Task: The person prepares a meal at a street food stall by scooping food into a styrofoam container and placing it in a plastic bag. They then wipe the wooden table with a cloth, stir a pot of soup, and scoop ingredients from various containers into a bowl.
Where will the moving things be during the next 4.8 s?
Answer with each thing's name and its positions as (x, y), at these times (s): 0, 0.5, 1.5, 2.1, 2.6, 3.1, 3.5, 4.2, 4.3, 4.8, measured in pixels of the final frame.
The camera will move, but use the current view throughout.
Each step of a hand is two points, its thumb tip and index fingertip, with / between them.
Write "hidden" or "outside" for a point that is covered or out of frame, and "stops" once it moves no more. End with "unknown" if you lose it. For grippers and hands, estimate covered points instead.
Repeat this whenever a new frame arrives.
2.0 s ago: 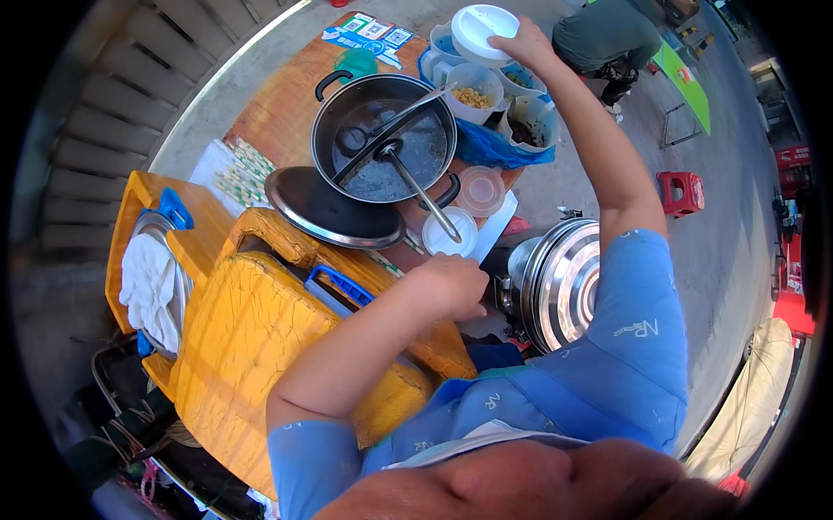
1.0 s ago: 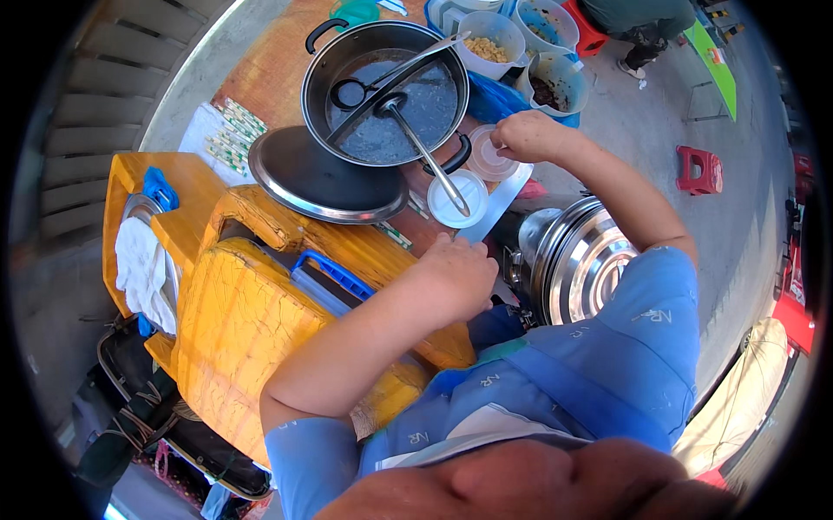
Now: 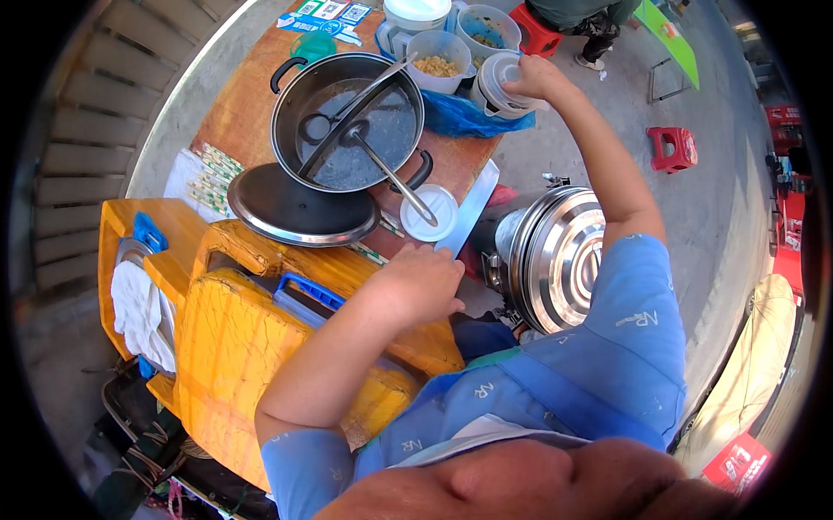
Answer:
white round plastic lid: (428, 213) (428, 213) (521, 20) (494, 23) stops
green round plastic lid: (314, 48) (314, 48) (314, 48) (314, 48) (314, 48) (312, 47) (317, 46) (327, 23) (356, 30) (492, 264)
left hand: (456, 304)/(445, 277) (460, 320)/(451, 295) (457, 312)/(447, 283) (457, 312)/(449, 286) (458, 308)/(451, 281) (442, 277)/(431, 258) (448, 272)/(443, 250) (442, 270)/(430, 237) (441, 220)/(431, 175) (461, 281)/(463, 277)
right hand: (508, 86)/(524, 72) (463, 145)/(462, 127) outside (515, 18)/(523, 28) outside (327, 40)/(327, 37) (305, 53)/(317, 54) (347, 24)/(360, 20) (386, 35)/(397, 33) (478, 157)/(455, 145)

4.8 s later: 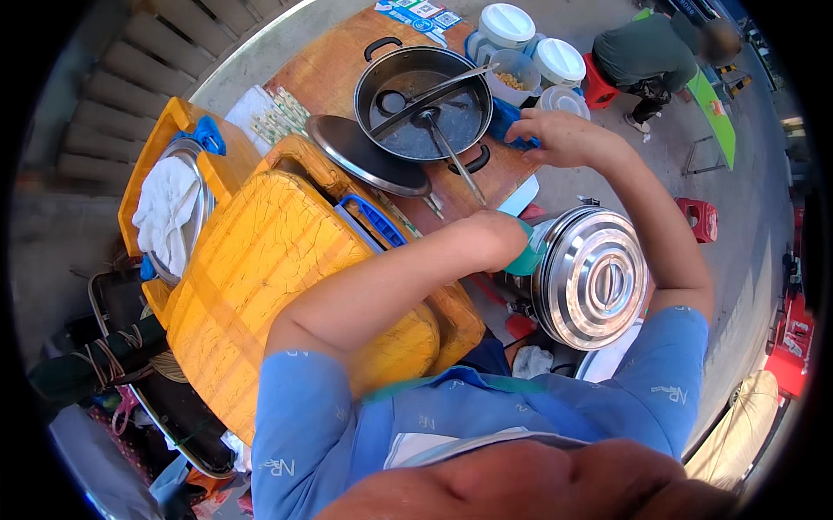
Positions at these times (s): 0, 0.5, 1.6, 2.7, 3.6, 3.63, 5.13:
green round plastic lid: (525, 248) (504, 292) (500, 279) (480, 253) (548, 352) (544, 358) (442, 483)
steel pot lid with black knob: (368, 156) (368, 156) (350, 153) (437, 111) (431, 106) stops
ladle with long tubular steel handle: (454, 157) (423, 138) (387, 145) (387, 145) hidden hidden hidden
crumpled white cloth: hidden hidden hidden hidden (527, 372) (527, 371) (499, 484)
left hand: (496, 254)/(497, 254) (491, 285)/(493, 277) (490, 271)/(490, 265) (462, 246)/(463, 235) (542, 361)/(531, 361) (538, 368)/(528, 369) (415, 445)/(436, 445)
right hand: (534, 153)/(518, 140) (443, 168)/(433, 168) (379, 197)/(379, 167) (511, 135)/(505, 137) (506, 370)/(519, 357) (509, 367)/(520, 355) (506, 467)/(521, 451)

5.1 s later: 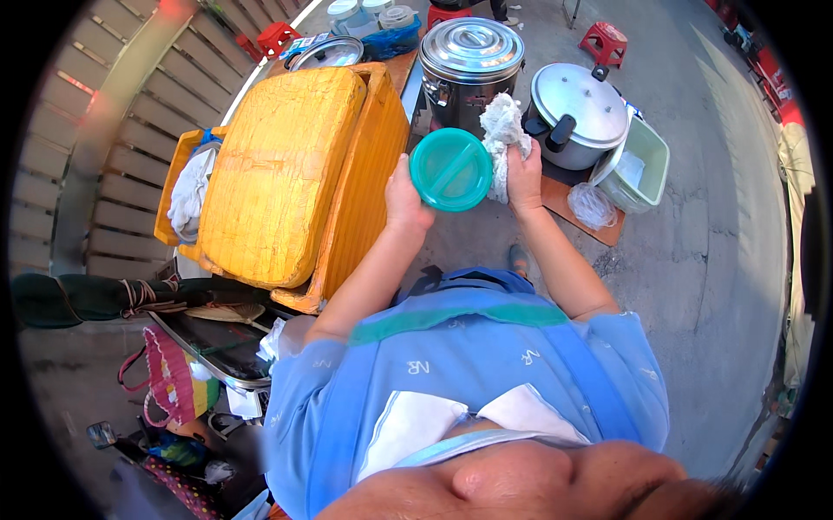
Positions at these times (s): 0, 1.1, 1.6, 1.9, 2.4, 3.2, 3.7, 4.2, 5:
green round plastic lid: (450, 169) (386, 98) (475, 129) (500, 138) (500, 93) (371, 9) (351, 17) (334, 21) (347, 74)
crumpled white cloth: (502, 134) (494, 177) (518, 156) (523, 206) (578, 151) hidden hidden hidden hidden
left hand: (398, 154)/(419, 149) (351, 94)/(366, 88) (419, 123)/(440, 123) (455, 145)/(461, 156) (406, 149)/(424, 153) (371, 289)/(376, 289) (407, 268)/(411, 276) (541, 322)/(544, 332) (529, 342)/(531, 345)
right hand: (509, 140)/(512, 128) (484, 181)/(485, 149) (495, 153)/(496, 137) (510, 213)/(512, 197) (486, 174)/(473, 147) (388, 15)/(388, 8) (363, 22)/(366, 18) (335, 23)/(333, 16) (278, 320)/(254, 325)

